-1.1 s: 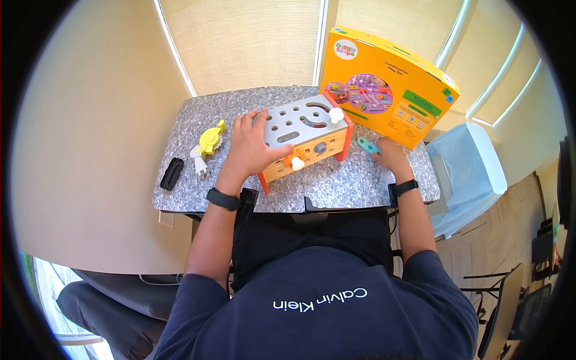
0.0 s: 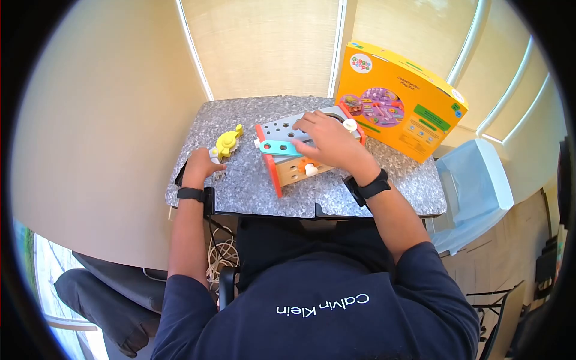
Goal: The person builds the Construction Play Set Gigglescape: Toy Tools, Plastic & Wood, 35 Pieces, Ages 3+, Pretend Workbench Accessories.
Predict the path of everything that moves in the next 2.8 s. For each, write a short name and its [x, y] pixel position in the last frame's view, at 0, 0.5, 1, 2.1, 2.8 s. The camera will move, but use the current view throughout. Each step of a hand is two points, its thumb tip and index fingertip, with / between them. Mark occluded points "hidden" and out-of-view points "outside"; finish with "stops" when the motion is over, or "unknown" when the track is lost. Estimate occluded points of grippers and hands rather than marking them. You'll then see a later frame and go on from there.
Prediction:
yellow toy saw with white base: [226, 144] [222, 108] [262, 106] [276, 115] [278, 131]
left hand: [224, 167]/[207, 157] [228, 123]/[229, 123] [262, 117]/[262, 99] [266, 123]/[265, 111] [264, 127]/[266, 111]
right hand: [296, 143]/[299, 130] [307, 135]/[312, 136] [309, 137]/[308, 129] [309, 123]/[297, 101] [314, 163]/[297, 156]

